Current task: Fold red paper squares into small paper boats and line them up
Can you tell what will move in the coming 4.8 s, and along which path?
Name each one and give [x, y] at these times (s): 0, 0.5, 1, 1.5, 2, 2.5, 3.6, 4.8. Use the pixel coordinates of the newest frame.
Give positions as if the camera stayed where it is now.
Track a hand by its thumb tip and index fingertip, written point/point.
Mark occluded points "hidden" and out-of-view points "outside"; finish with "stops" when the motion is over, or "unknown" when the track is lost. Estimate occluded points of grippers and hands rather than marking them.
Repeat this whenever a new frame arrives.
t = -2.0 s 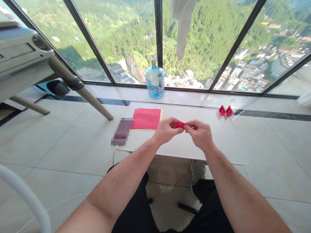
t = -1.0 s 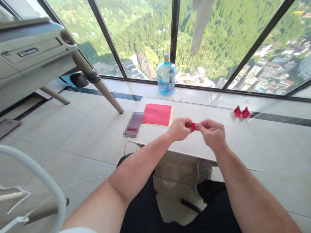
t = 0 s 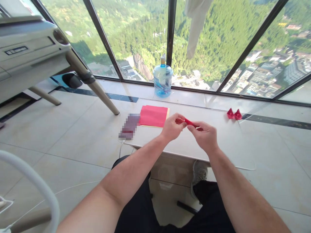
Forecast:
red paper boat: [189, 122] [189, 126] [189, 127] [190, 127] [185, 129] [185, 130] [185, 129] [189, 130]
left hand: [189, 124]/[185, 121] [191, 126]/[187, 123] [192, 127]/[188, 123] [190, 128]/[188, 124] [190, 124]/[186, 125] [190, 124]/[186, 127] [190, 124]/[186, 124] [193, 129]/[189, 126]

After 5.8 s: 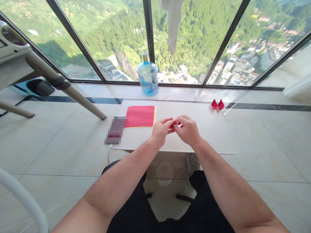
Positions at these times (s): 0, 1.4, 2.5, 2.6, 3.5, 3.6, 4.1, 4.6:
red paper boat: [173, 126] [172, 124] [172, 125] [172, 126] [175, 119] [176, 119] [178, 119] [179, 118]
left hand: [175, 122]/[175, 120] [171, 124]/[171, 120] [174, 122]/[172, 123] [173, 122]/[171, 123] [176, 123]/[179, 121] [175, 121]/[179, 118] [175, 119]/[177, 113] [175, 119]/[177, 112]

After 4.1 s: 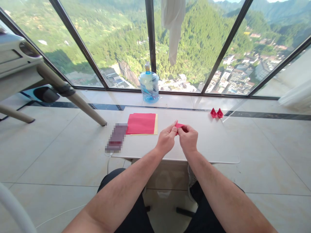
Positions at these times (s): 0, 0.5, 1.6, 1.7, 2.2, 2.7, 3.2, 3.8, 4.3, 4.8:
left hand: [177, 127]/[179, 121] [177, 128]/[179, 120] [177, 125]/[178, 123] [177, 126]/[179, 124] [177, 125]/[178, 124] [180, 126]/[179, 123] [178, 127]/[178, 124] [179, 129]/[177, 127] stops

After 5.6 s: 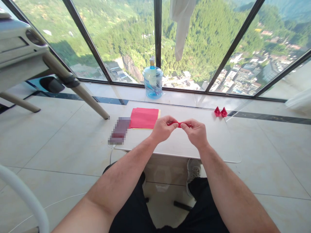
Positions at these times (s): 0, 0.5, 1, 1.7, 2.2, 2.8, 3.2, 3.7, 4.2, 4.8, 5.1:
red paper boat: [179, 124] [177, 126] [177, 128] [177, 125] [177, 127] [176, 127] [179, 128] [177, 127] [174, 122] [189, 117] [208, 111]
left hand: [179, 124]/[177, 124] [178, 126]/[176, 127] [175, 126]/[174, 129] [175, 120]/[173, 119] [175, 124]/[176, 123] [180, 125]/[179, 127] [183, 126]/[183, 126] [180, 124]/[180, 125] [171, 118]/[173, 117] [181, 129]/[178, 124] [184, 141]/[184, 137]
right hand: [181, 125]/[180, 125] [178, 127]/[178, 128] [179, 127]/[180, 131] [180, 124]/[180, 121] [176, 128]/[176, 129] [179, 127]/[178, 132] [180, 126]/[179, 132] [180, 127]/[176, 130] [177, 129]/[178, 126] [194, 124]/[191, 125] [213, 117]/[210, 118]

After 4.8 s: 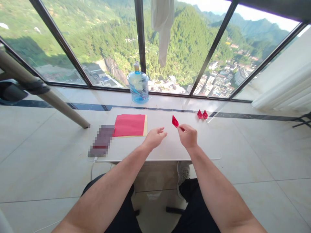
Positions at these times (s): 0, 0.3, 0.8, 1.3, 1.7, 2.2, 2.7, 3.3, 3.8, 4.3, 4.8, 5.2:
red paper boat: [175, 122] [192, 115] stops
left hand: [168, 133]/[165, 129] [171, 145]/[171, 141] [171, 145]/[170, 143] stops
right hand: [180, 128]/[177, 129] [196, 120]/[194, 121] [198, 119]/[195, 120] [197, 119]/[195, 120] [197, 119]/[195, 120] [196, 119]/[195, 119] [196, 119]/[195, 119] [196, 118]/[195, 119] [196, 119]/[195, 119] [200, 118]/[201, 117] stops

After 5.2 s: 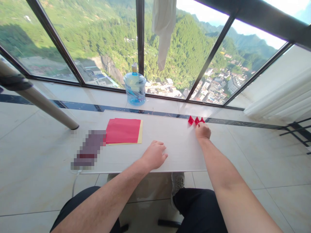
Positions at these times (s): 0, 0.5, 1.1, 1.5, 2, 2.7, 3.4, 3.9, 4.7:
left hand: [167, 154]/[166, 152] [167, 154]/[166, 152] [167, 154]/[165, 152] [167, 154]/[165, 152] [167, 154]/[165, 152] [167, 154]/[165, 152] [160, 147]/[157, 144] [135, 143]/[133, 138] [135, 142]/[133, 137]
right hand: [198, 125]/[197, 126] [199, 126]/[198, 125] [191, 125]/[191, 125] [192, 124]/[192, 125] [193, 124]/[193, 125] [193, 124]/[193, 125] [165, 132]/[166, 135] [139, 126]/[141, 125] [135, 126]/[137, 121]

